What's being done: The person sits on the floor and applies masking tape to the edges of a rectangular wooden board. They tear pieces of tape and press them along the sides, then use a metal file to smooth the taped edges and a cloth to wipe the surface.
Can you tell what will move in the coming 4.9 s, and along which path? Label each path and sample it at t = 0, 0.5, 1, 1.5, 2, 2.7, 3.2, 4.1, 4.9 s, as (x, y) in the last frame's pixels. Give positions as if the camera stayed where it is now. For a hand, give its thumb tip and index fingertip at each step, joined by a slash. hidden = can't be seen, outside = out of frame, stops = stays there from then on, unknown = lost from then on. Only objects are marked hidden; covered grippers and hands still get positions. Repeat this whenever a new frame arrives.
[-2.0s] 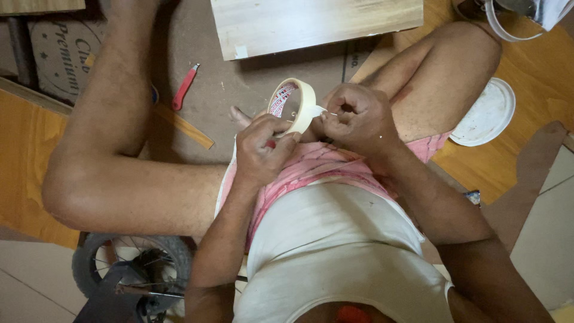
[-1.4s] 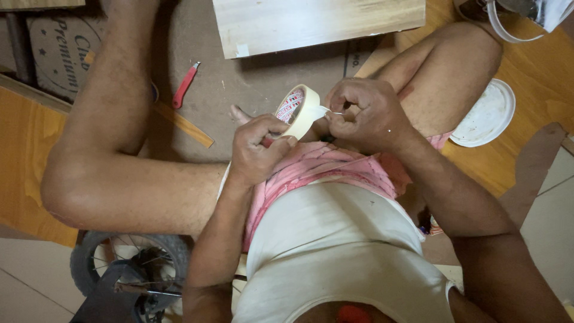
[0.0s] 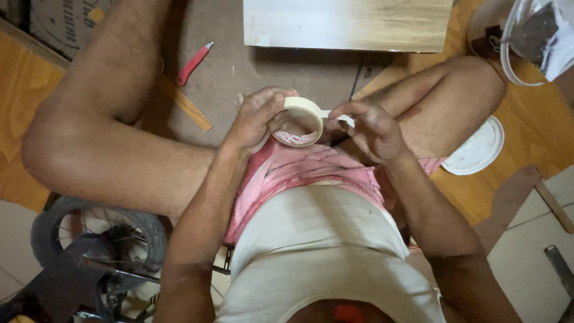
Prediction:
roll of masking tape: (297, 122) (294, 102) (294, 96) (287, 101) (288, 100) (298, 80) (288, 51) (294, 59) (293, 52)
left hand: (282, 97)/(295, 99) (277, 70)/(293, 77) (275, 69)/(292, 75) (273, 71)/(285, 74) (269, 73)/(286, 77) (304, 89)/(296, 69) (293, 37)/(298, 49) (298, 42)/(300, 45) (298, 41)/(302, 42)
right hand: (367, 119)/(336, 119) (333, 73)/(334, 67) (319, 111)/(328, 53) (320, 89)/(321, 83) (322, 87)/(317, 79) (308, 75)/(306, 73) (288, 20)/(285, 19) (290, 15)/(294, 7) (285, 39)/(283, 23)

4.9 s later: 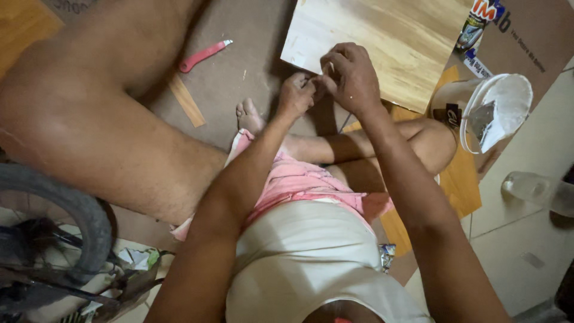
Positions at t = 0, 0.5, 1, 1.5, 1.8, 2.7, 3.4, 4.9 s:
roll of masking tape: (316, 92) (311, 107) (314, 105) (343, 106) (347, 112) (340, 123) (343, 110) (340, 118)
left hand: (315, 82)/(317, 84) (308, 83)/(315, 85) (306, 83)/(307, 87) (341, 110)/(346, 95) (348, 117)/(350, 89) (345, 103)/(343, 109) (345, 97)/(345, 103) (341, 119)/(348, 102)
right hand: (322, 81)/(327, 67) (320, 80)/(321, 70) (325, 69)/(329, 61) (352, 106)/(360, 92) (354, 104)/(360, 103) (361, 93)/(377, 88) (371, 92)/(376, 81) (350, 109)/(355, 108)

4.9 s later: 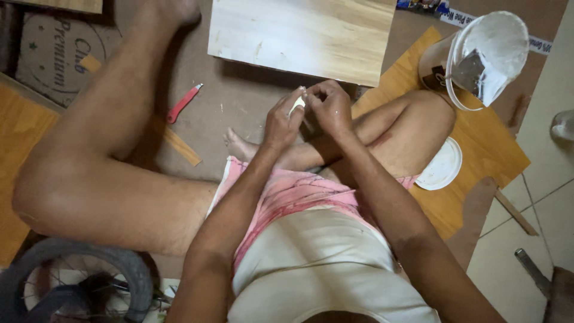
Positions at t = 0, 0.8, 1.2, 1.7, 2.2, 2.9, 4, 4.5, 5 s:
roll of masking tape: (298, 106) (304, 115) (305, 116) (307, 113) (310, 117) (307, 104) (295, 80) (291, 78) (297, 81)
light wooden board with barcode sticker: (301, 30) (301, 30) (301, 30) (301, 30) (301, 30) (301, 30) (347, 10) (333, 9) outside
left hand: (298, 106)/(300, 88) (306, 90)/(305, 96) (308, 88)/(308, 97) (305, 93)/(309, 98) (300, 95)/(306, 92) (300, 85)/(305, 83) (290, 48)/(292, 64) (285, 49)/(286, 65) (293, 50)/(294, 61)
right hand: (304, 94)/(309, 91) (303, 80)/(318, 66) (309, 78)/(316, 70) (316, 87)/(318, 81) (313, 110)/(315, 82) (322, 86)/(324, 59) (345, 74)/(377, 13) (365, 83)/(377, 22) (401, 53)/(380, 50)

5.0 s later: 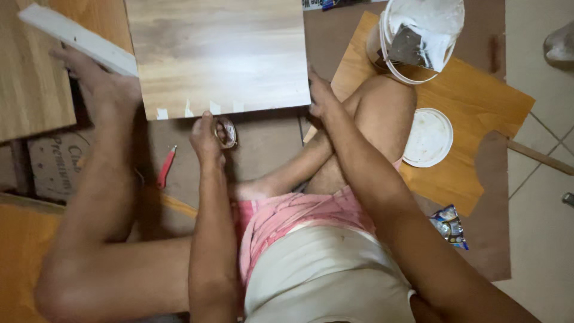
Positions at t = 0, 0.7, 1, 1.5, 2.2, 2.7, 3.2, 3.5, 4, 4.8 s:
roll of masking tape: (224, 133) (213, 126) (196, 137) (235, 140) (237, 137) (245, 148) (250, 146) (255, 143) (257, 149) (265, 143)
light wooden board with barcode sticker: (221, 47) (210, 44) (195, 59) (194, 93) stops
left hand: (206, 112)/(214, 119) (193, 106)/(201, 110) (181, 114)/(189, 121) (242, 143)/(228, 121) (241, 125)/(245, 130) (241, 127)/(247, 133) (243, 128)/(248, 131) (247, 129)/(252, 130) (242, 131)/(246, 124) (264, 150)/(259, 130)
right hand: (309, 65)/(293, 70) (292, 82)/(283, 84) (278, 118)/(279, 107) (237, 131)/(237, 122) (230, 114)/(234, 111) (230, 114)/(237, 106) (229, 121)/(230, 112) (233, 126)/(226, 118) (242, 137)/(223, 111) (271, 141)/(273, 133)

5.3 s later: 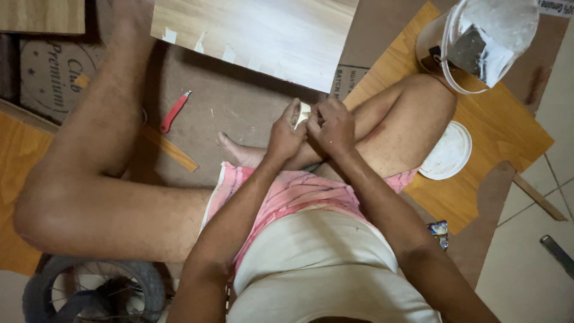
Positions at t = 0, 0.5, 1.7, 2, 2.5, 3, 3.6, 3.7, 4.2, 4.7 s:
roll of masking tape: (302, 114) (308, 103) (311, 116) (317, 112) (320, 116) (301, 112) (245, 113) (252, 116) (253, 130) (243, 51)
light wooden board with barcode sticker: (255, 31) (255, 31) (255, 31) (255, 31) (255, 31) (255, 31) (253, 32) (264, 32) (294, 24) (323, 12)
left hand: (303, 121)/(294, 99) (312, 87)/(312, 96) (310, 98)/(312, 98) (313, 93)/(315, 99) (310, 94)/(312, 97) (290, 97)/(295, 96) (237, 88)/(238, 89) (249, 87)/(248, 91) (255, 103)/(256, 107) (254, 46)/(254, 61)
right hand: (313, 112)/(316, 110) (316, 72)/(322, 71) (308, 91)/(312, 74) (312, 83)/(312, 77) (310, 79)/(311, 75) (314, 81)/(312, 68) (361, 63)/(362, 56) (357, 59)/(356, 48) (337, 89)/(335, 84) (330, 83)/(329, 81)

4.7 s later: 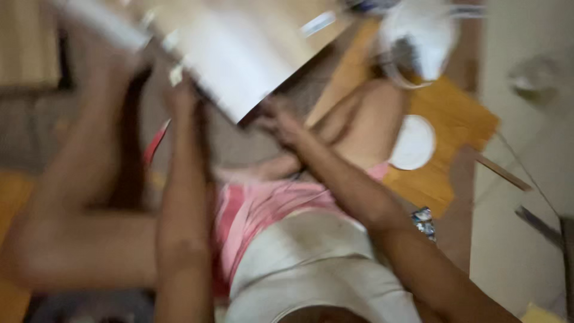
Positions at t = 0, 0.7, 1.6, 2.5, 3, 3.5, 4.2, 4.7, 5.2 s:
roll of masking tape: (178, 79) (204, 119) (217, 129) (221, 142) (217, 137) (231, 147) (276, 146) (261, 133) (244, 120)
light wooden board with barcode sticker: (242, 38) (244, 56) stops
left hand: (188, 73)/(192, 87) (218, 118)/(197, 105) (222, 128)/(214, 120) (224, 127)/(225, 130) (221, 123)/(222, 124) (240, 134)/(241, 134) (266, 141)/(269, 143) (217, 120)/(219, 119) (255, 114)/(247, 104)
right hand: (265, 99)/(265, 97) (258, 104)/(262, 109) (225, 119)/(231, 117) (232, 117)/(237, 117) (224, 117)/(238, 111) (236, 124)/(233, 108) (267, 126)/(265, 110) (221, 100)/(219, 81) (253, 111)/(241, 73)

